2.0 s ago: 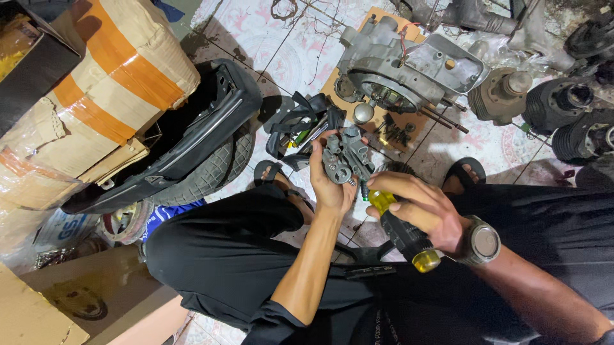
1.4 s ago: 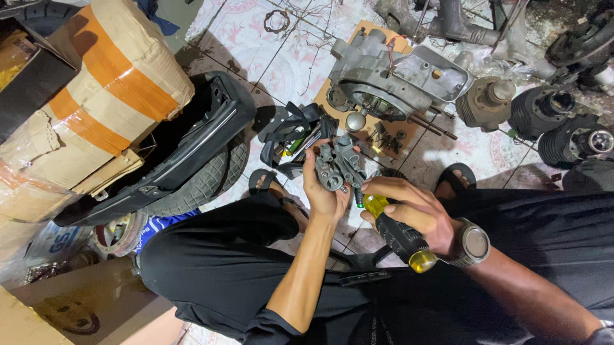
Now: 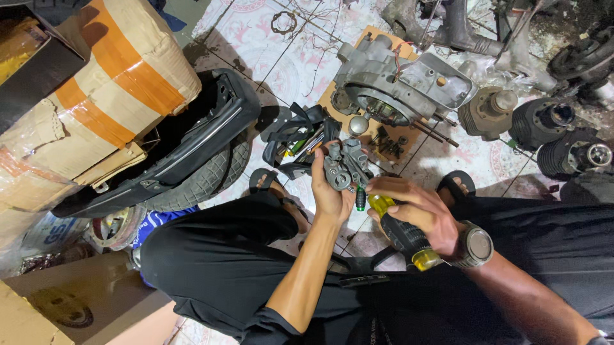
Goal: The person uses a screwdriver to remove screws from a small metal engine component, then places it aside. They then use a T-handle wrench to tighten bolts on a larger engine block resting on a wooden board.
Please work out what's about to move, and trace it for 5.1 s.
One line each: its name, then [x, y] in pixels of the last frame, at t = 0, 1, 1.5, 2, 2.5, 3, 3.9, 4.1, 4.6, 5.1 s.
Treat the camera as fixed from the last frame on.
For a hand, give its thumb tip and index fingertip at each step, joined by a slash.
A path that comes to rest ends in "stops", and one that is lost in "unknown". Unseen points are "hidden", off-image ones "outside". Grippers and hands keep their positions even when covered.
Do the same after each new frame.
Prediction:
small grey metal carburetor: [345, 166] [345, 166] [365, 182] [348, 182] [343, 183] [351, 181] [376, 168] [378, 171] [381, 172] [375, 169]
yellow and black screwdriver: [399, 228] [450, 199] [450, 159] [450, 153] [384, 166] [383, 167] [416, 149] [419, 150] [415, 155] [415, 155]
left hand: [318, 154]/[336, 147] [320, 153]/[337, 149] [342, 157]/[352, 149] [323, 167]/[328, 171] [324, 168]/[326, 176] [330, 163]/[333, 175] [321, 190]/[322, 180] [334, 180]/[338, 149] [365, 177]/[368, 146] [350, 176]/[355, 147]
right hand: [374, 221]/[382, 218] [420, 197]/[460, 184] [428, 167]/[456, 153] [429, 158]/[450, 139] [357, 182]/[357, 161] [360, 189]/[361, 167] [384, 162]/[384, 146] [387, 160]/[385, 143] [393, 147]/[380, 160] [396, 138]/[393, 167]

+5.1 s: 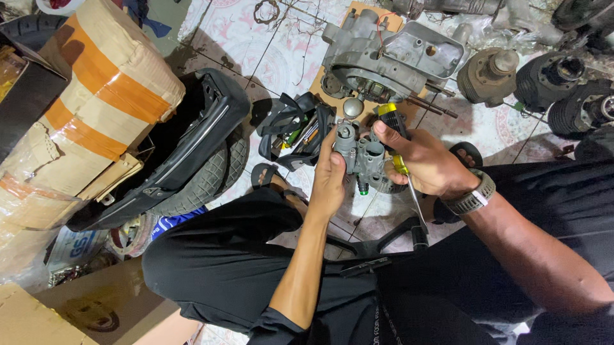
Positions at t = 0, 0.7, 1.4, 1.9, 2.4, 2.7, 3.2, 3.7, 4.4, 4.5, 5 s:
small grey metal carburetor: [359, 153] [331, 148] [226, 155] [223, 158] [236, 164] [242, 165] [281, 158] [298, 161] [297, 161] [298, 162] [307, 157]
yellow and black screwdriver: [395, 134] [398, 121] [361, 131] [334, 178] [335, 181] [335, 183] stops
left hand: [334, 163]/[340, 133] [299, 147]/[330, 119] [197, 165]/[208, 140] [195, 170]/[206, 149] [212, 170]/[218, 150] [218, 169]/[225, 148] [251, 158]/[272, 136] [272, 158]/[294, 139] [266, 177]/[282, 137] [262, 170]/[283, 138] [269, 155]/[306, 139]
right hand: [372, 119]/[375, 149] [374, 118]/[377, 141] [357, 137]/[362, 135] [329, 191]/[339, 165] [332, 192]/[330, 168] [333, 192]/[328, 171] [332, 132]/[327, 126] [310, 187]/[303, 138] [313, 185]/[327, 152] [324, 185]/[328, 159] [325, 190]/[310, 172]

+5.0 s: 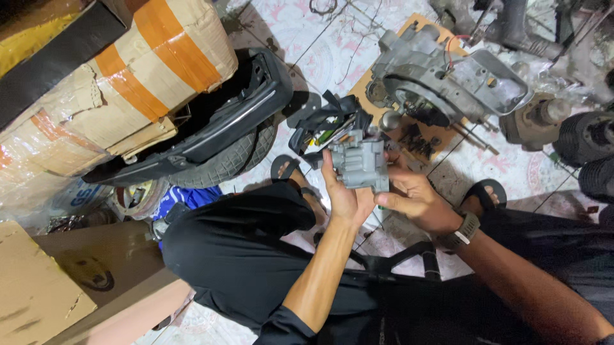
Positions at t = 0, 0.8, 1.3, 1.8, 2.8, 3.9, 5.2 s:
small grey metal carburetor: [362, 164] [333, 177] [333, 178] [335, 178] [363, 173] [371, 161] [377, 154]
left hand: [321, 153]/[363, 145] [316, 158]/[348, 138] [337, 156]/[353, 146] [333, 159]/[354, 144] [333, 156]/[383, 147] [338, 178]/[341, 154] [374, 174]/[350, 169]
right hand: [374, 202]/[363, 180] [362, 226]/[376, 206] [364, 220]/[372, 200] [398, 194]/[390, 179] [375, 222]/[364, 206] [405, 192]/[389, 173] [395, 180]/[395, 172]

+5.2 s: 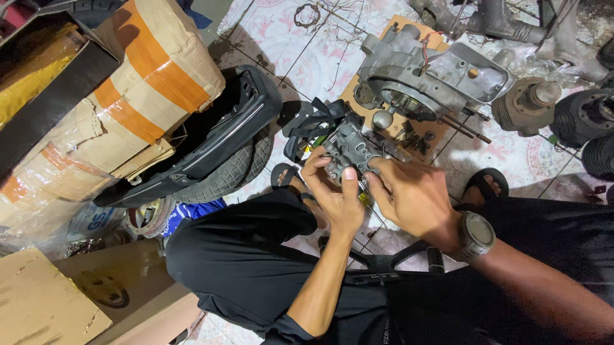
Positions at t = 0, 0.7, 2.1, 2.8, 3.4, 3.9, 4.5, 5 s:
small grey metal carburetor: [351, 153] [353, 156] [366, 160] [365, 171] [368, 174] [366, 155] [361, 160] [357, 172]
left hand: [350, 173]/[329, 170] [345, 172]/[328, 163] [344, 174]/[344, 141] [362, 207]/[351, 149] [365, 207]/[353, 146] [381, 183]/[338, 139] [375, 184]/[337, 138] [366, 196]/[350, 147]
right hand: [370, 177]/[370, 169] [379, 178]/[386, 116] [376, 186]/[372, 133] [379, 199]/[385, 148] [381, 202]/[385, 154] [371, 182]/[392, 135] [386, 173]/[384, 141] [399, 180]/[382, 182]

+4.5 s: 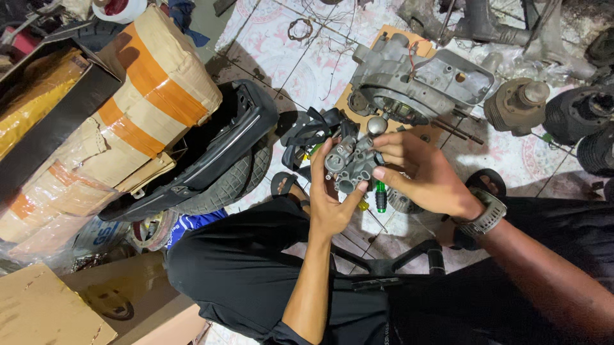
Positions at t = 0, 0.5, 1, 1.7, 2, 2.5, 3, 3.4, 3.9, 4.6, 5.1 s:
small grey metal carburetor: [351, 164] [347, 176] [350, 185] [315, 177] [290, 177] [281, 179] [274, 175] [278, 179] [329, 179] [349, 176] [362, 170]
left hand: [366, 187]/[327, 144] [357, 198]/[339, 152] [355, 209]/[348, 161] [320, 203]/[294, 158] [274, 197]/[285, 167] [267, 188]/[275, 177] [257, 184]/[270, 174] [260, 185]/[271, 178] [316, 178]/[319, 168] [334, 166]/[320, 161] [299, 156]/[297, 154]
right hand: [376, 175]/[372, 145] [389, 182]/[372, 185] [398, 182]/[394, 186] [449, 118]/[445, 99] [434, 121]/[429, 108] [398, 159]/[400, 155] [405, 160]/[404, 156] [410, 159]/[410, 154] [377, 177]/[367, 154] [355, 194]/[352, 159] [363, 190]/[373, 164]

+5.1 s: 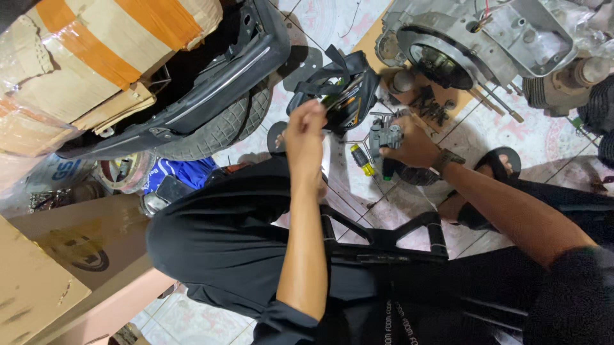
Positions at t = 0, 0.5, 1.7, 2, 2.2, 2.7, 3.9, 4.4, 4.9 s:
small grey metal carburetor: [386, 135] [370, 120] [357, 105] [361, 111] [360, 113] [386, 109] stops
green-handled socket driver: [388, 171] [388, 171] [388, 171] [388, 171] [388, 171] [388, 171] [388, 172] [395, 114] [387, 107]
black open tool bag: [334, 94] [336, 83] [327, 60] [324, 62] [327, 62] [334, 66] [328, 70] stops
left hand: [322, 111]/[318, 107] [330, 120]/[329, 114] [300, 93]/[298, 92] [312, 108]/[304, 97] [323, 107]/[308, 93] [376, 67]/[364, 58] [377, 92]/[374, 96] [400, 108]/[388, 118] [397, 110]/[382, 111]
right hand: [379, 156]/[395, 127] [359, 136]/[375, 113] [344, 131]/[357, 107] [349, 136]/[360, 113] [351, 139]/[359, 116] [427, 119]/[437, 113] [386, 153]/[397, 143] [387, 122]/[392, 118] [401, 87]/[395, 90]

